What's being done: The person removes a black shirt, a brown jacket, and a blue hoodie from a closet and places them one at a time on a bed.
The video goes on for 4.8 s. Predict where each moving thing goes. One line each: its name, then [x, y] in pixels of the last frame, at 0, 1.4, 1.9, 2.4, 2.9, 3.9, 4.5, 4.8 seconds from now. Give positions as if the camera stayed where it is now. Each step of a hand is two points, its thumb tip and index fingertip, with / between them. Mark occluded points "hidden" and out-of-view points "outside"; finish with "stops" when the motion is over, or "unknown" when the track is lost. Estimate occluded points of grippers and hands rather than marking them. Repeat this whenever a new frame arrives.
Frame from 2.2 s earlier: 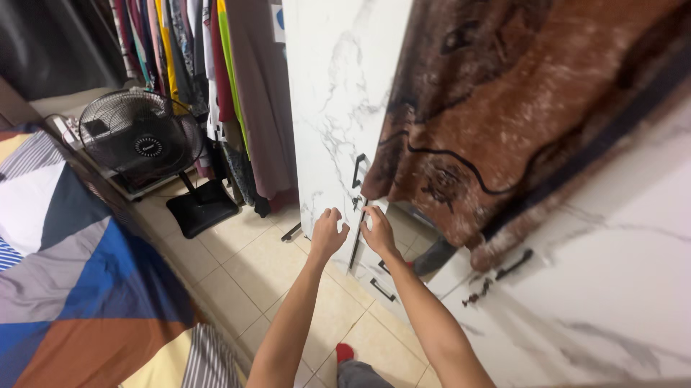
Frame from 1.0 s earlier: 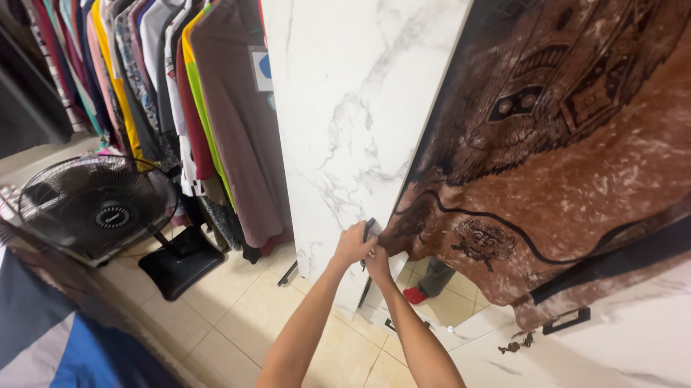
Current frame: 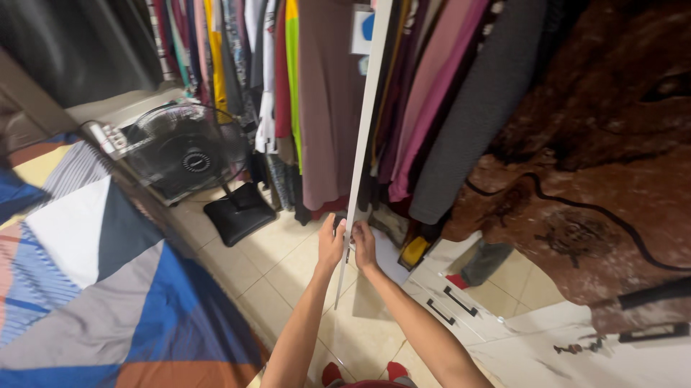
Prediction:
white marble-pattern closet door: [360, 156] [311, 103] stops
mirrored closet door draped with brown cloth: [578, 194] [578, 194] outside [655, 180] [645, 163] outside outside outside
left hand: [343, 221]/[339, 216] [431, 210]/[410, 181] [474, 220]/[473, 203] [474, 212]/[466, 197] [493, 212]/[489, 219] outside outside outside
right hand: [355, 227]/[350, 227] [444, 225]/[452, 216] [477, 228]/[495, 221] [464, 221]/[472, 213] [476, 233]/[490, 229] outside outside outside

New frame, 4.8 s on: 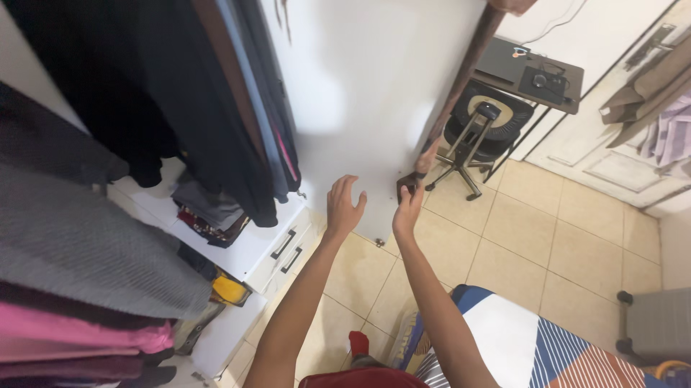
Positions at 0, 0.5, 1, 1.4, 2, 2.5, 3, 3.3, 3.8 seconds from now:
mirrored closet door draped with brown cloth: [367, 108] [427, 14] stops
black shirt on blue hanger: [157, 97] [157, 97] [157, 97] [157, 97] [157, 97] outside outside outside outside
left hand: [363, 194]/[357, 178] [243, 226]/[226, 207] [158, 231]/[127, 210] [90, 176]/[45, 154] outside outside outside outside outside
right hand: [406, 187]/[416, 175] [265, 226]/[270, 199] [177, 227]/[161, 199] [138, 179]/[115, 144] outside outside outside outside outside

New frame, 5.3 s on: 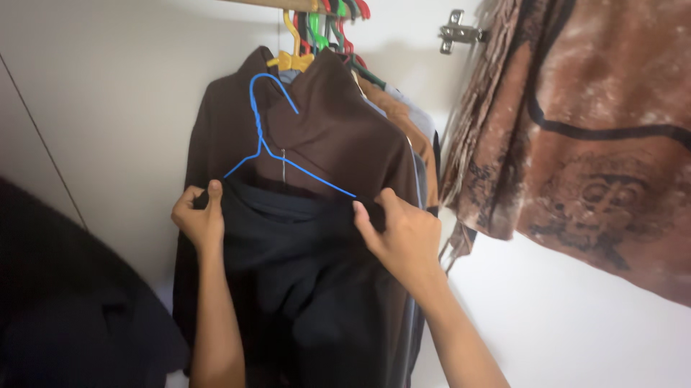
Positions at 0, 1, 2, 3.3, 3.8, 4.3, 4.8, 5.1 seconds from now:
black shirt on blue hanger: [297, 286] outside outside outside outside outside outside outside
left hand: [218, 180]/[208, 208] outside unknown
right hand: [355, 204]/[379, 205] outside outside outside outside outside outside outside

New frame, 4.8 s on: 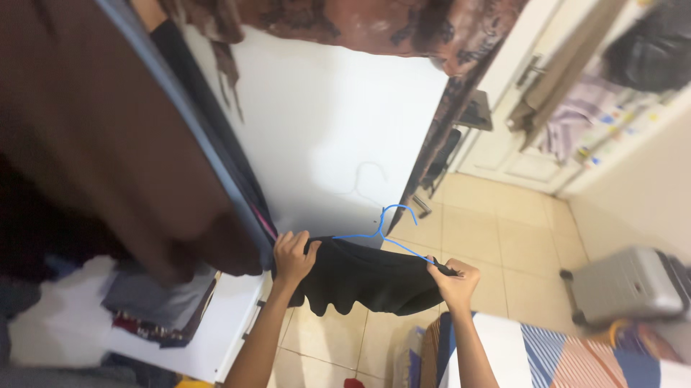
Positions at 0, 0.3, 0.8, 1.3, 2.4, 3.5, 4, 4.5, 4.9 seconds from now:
black shirt on blue hanger: [367, 280] [372, 284] [401, 325] [458, 325] [501, 203] [576, 187] [605, 179] [620, 189] [654, 197]
left hand: [319, 239]/[307, 239] [335, 233]/[325, 231] [405, 256]/[399, 248] [468, 251]/[468, 236] [522, 190]/[525, 188] [594, 173]/[600, 174] [622, 171]/[633, 162] [653, 179]/[661, 173] [669, 185]/outside
right hand: [430, 257]/[449, 280] [438, 277]/[450, 302] [484, 356]/[483, 387] [512, 356]/[507, 384] [497, 210]/[500, 206] [575, 183]/[576, 183] [606, 181]/[605, 182] [640, 195]/[638, 198] [667, 207]/[666, 210]

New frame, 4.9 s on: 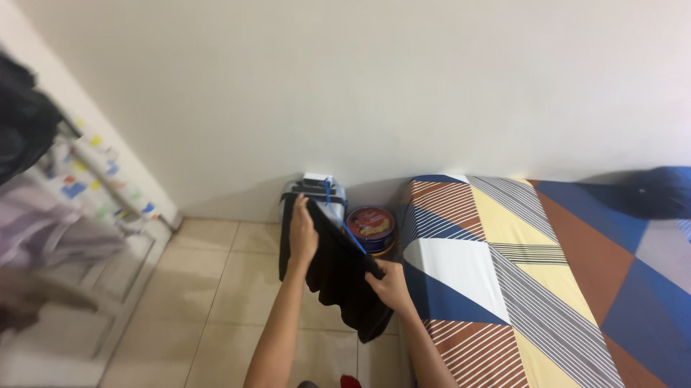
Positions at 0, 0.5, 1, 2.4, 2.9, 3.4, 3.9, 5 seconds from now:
black shirt on blue hanger: [337, 269] [335, 222] [351, 205] [476, 205] [466, 226] [464, 235] stops
left hand: [305, 225]/[306, 198] [320, 174]/[320, 170] [368, 161]/[366, 158] [516, 174]/[516, 174] [483, 213]/[492, 207] [517, 223]/[531, 218] [499, 300]/[524, 306] outside
right hand: [366, 272]/[369, 274] [366, 239]/[368, 239] [400, 237]/[404, 254] [539, 248]/[540, 268] [484, 245]/[501, 258] [511, 254]/[530, 267] [471, 329]/[484, 350] outside

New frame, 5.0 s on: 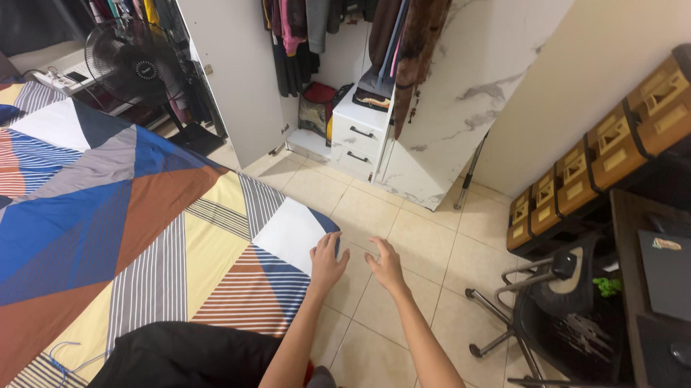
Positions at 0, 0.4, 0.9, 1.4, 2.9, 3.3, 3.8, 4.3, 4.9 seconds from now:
left hand: [347, 252]/[339, 234] [329, 200]/[321, 185] [314, 148]/[309, 137] [326, 100]/[320, 92] outside outside outside outside outside
right hand: [366, 255]/[370, 239] [352, 204]/[354, 190] [331, 145]/[332, 135] [338, 96]/[338, 88] outside outside outside outside outside

